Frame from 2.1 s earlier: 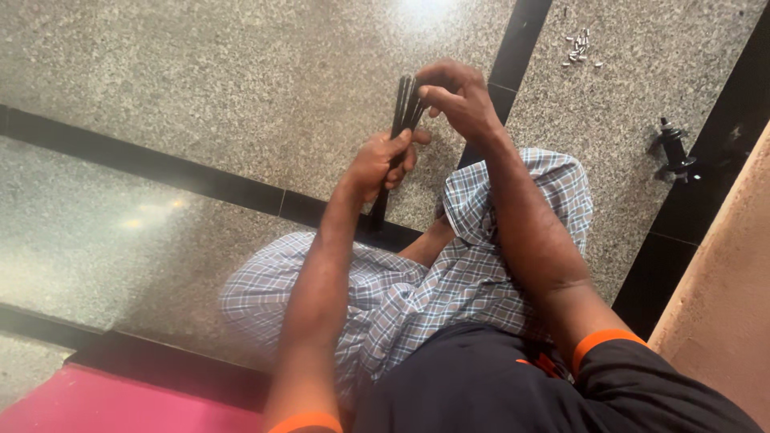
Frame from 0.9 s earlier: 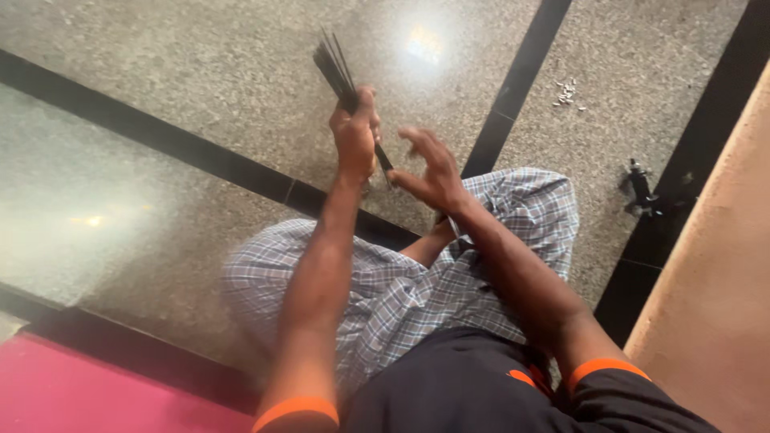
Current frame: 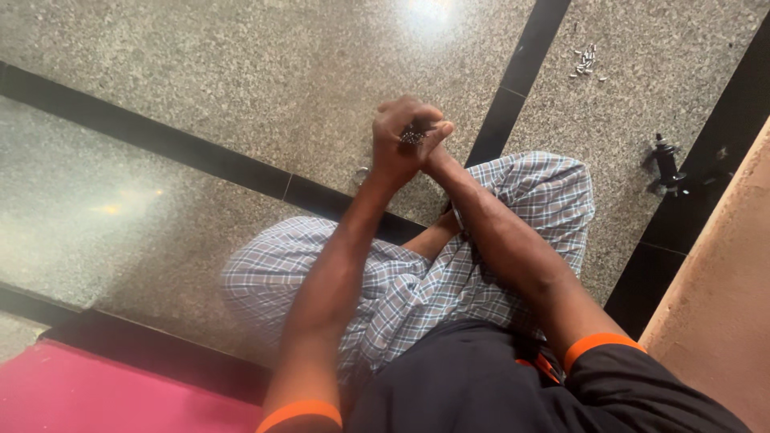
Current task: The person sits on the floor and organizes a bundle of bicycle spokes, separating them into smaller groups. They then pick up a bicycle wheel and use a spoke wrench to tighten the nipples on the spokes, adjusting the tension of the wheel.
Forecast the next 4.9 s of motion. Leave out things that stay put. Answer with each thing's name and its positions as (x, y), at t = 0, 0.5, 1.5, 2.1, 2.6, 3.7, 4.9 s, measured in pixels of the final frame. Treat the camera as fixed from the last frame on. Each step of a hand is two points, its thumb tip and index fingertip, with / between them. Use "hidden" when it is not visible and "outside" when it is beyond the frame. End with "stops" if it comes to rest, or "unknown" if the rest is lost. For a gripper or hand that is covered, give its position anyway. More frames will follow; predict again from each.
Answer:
bundle of black spokes: (413, 135) (415, 130) (605, 95) (597, 113) (594, 93) (624, 152) (624, 152)
round metal spoke wrench: (362, 176) (362, 176) (362, 176) (362, 176) (362, 176) hidden (203, 77)
left hand: (453, 125)/(438, 121) (455, 119)/(447, 119) (684, 166)/(687, 150) (619, 164)/(627, 141) (578, 114)/(577, 91) (101, 71)/(71, 63) unknown
right hand: (387, 121)/(382, 124) (390, 124)/(391, 137) (667, 87)/(624, 76) (611, 113)/(634, 90) (585, 91)/(614, 67) (321, 143)/(323, 140) (214, 76)/(206, 71)

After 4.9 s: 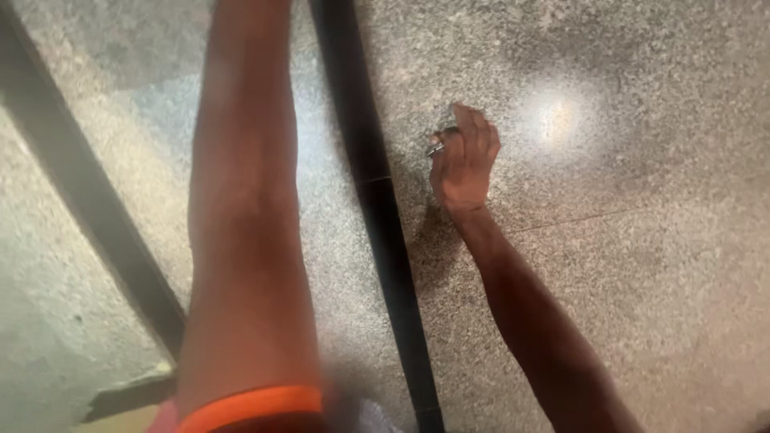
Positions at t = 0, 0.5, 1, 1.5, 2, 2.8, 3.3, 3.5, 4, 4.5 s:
round metal spoke wrench: (442, 141) (445, 125) (435, 31) (512, 237) (578, 339) (570, 398) outside outside (609, 405) (589, 334)
black spoked bicycle wheel: hidden hidden hidden outside outside (574, 215) (569, 253) (586, 258) (559, 213) (575, 198)
right hand: (447, 142)/(445, 134) (451, 125)/(445, 116) (440, 31)/(435, 32) (500, 219)/(484, 224) (559, 310)/(548, 301) (554, 342)/(545, 333) (563, 388)/(561, 344) (578, 391)/(576, 358) (580, 340)/(567, 327) (560, 297)/(553, 288)

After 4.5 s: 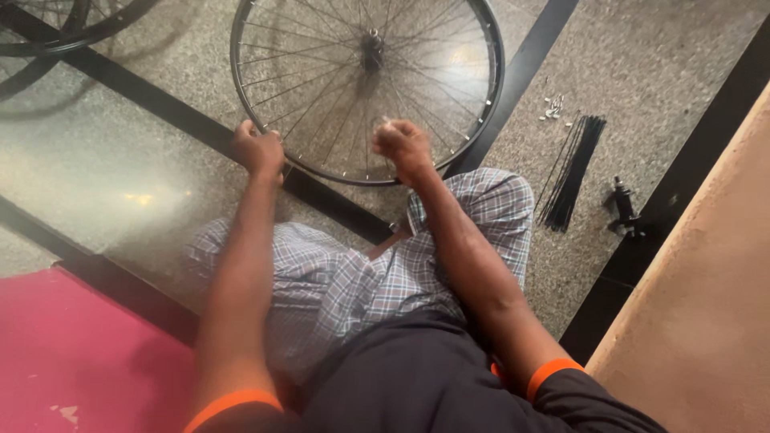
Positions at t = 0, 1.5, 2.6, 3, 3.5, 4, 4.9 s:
round metal spoke wrench: (385, 125) (373, 76) (368, 86) (354, 86) (342, 90) (339, 96) (334, 105)
black spoked bicycle wheel: (372, 51) (370, 41) (383, 48) (383, 49) (384, 48) (383, 36) (468, 71)
left hand: (273, 131)/(257, 122) (344, 121)/(320, 98) (253, 111)/(243, 106) (250, 112)/(259, 115) (252, 112)/(256, 107) (264, 106)/(247, 91) (326, 108)/(325, 100)
right hand: (385, 124)/(384, 124) (373, 84)/(377, 81) (369, 87)/(371, 89) (355, 92)/(358, 88) (344, 96)/(346, 91) (300, 52)/(296, 49) (338, 102)/(340, 105)

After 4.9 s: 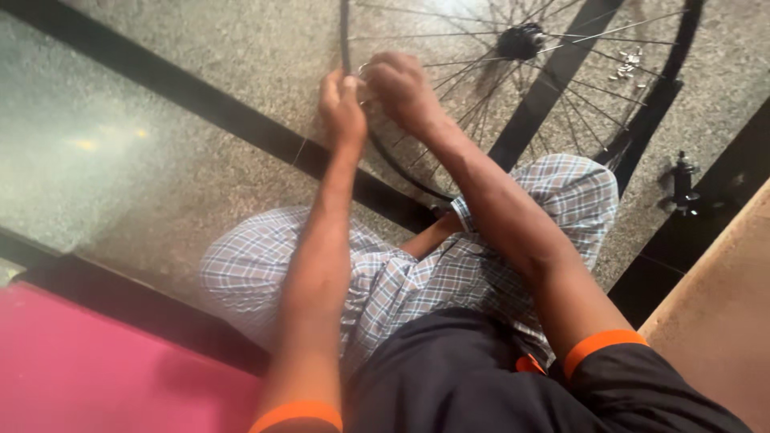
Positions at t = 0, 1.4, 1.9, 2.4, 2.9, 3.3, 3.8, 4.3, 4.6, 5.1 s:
black spoked bicycle wheel: (521, 42) (494, 41) (495, 41) (488, 35) (490, 36) (492, 39) (492, 42) (485, 36) stops
left hand: (349, 80)/(347, 70) (328, 81)/(347, 82) (326, 80)/(339, 74) (319, 70)/(346, 67) (323, 74)/(341, 73) (326, 78)/(344, 81) (340, 81)/(337, 85) (325, 78)/(343, 87) (340, 82)/(339, 85) (337, 82)/(342, 82)
right hand: (369, 75)/(372, 79) (343, 91)/(355, 92) (348, 103)/(341, 97) (348, 108)/(338, 96) (341, 75)/(355, 87) (351, 104)/(364, 95) (355, 108)/(351, 95) (347, 102)/(354, 98) (355, 104)/(357, 90) (344, 98)/(348, 91)

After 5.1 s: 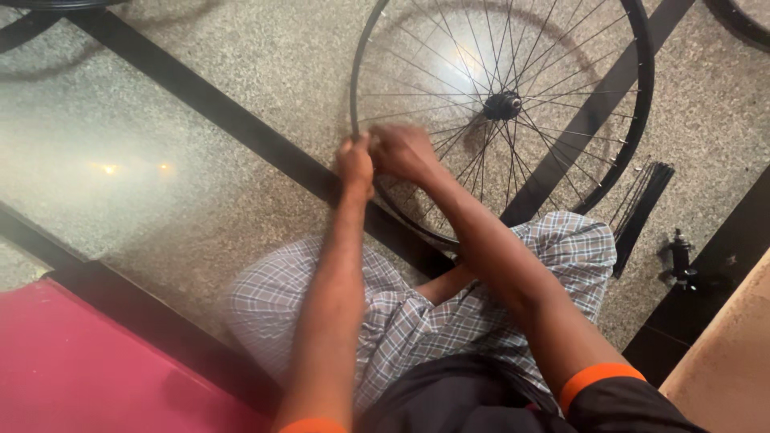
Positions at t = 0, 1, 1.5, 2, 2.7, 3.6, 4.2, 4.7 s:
left hand: (364, 132)/(367, 132) (355, 126)/(367, 131) (352, 128)/(366, 132) (354, 129)/(363, 128) (353, 130)/(364, 133) (347, 126)/(358, 133) (355, 121)/(363, 128) (355, 122)/(368, 128)
right hand: (370, 146)/(374, 140) (372, 157)/(375, 140) (373, 153)/(376, 136) (376, 161)/(370, 132) (373, 165)/(373, 136) (369, 150)/(371, 135) (379, 151)/(376, 127) (376, 151)/(376, 130)

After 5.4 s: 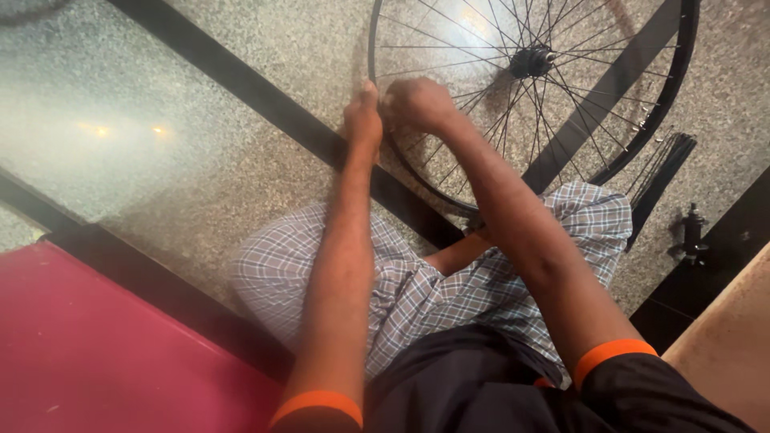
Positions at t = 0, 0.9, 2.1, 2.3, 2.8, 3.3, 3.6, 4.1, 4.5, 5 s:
left hand: (369, 87)/(373, 92) (368, 90)/(363, 77) (373, 89)/(369, 75) (374, 90)/(372, 75) (375, 89)/(373, 74) (375, 91)/(372, 74) (375, 92)/(373, 77) (376, 93)/(376, 76) (371, 91)/(378, 101) (376, 92)/(380, 103)
right hand: (387, 108)/(396, 110) (385, 109)/(391, 109) (390, 113)/(391, 104) (390, 104)/(393, 104) (388, 100)/(395, 101) (390, 95)/(396, 99) (393, 107)/(395, 105) (388, 117)/(399, 122) (396, 124)/(404, 127) (410, 108)/(413, 115)

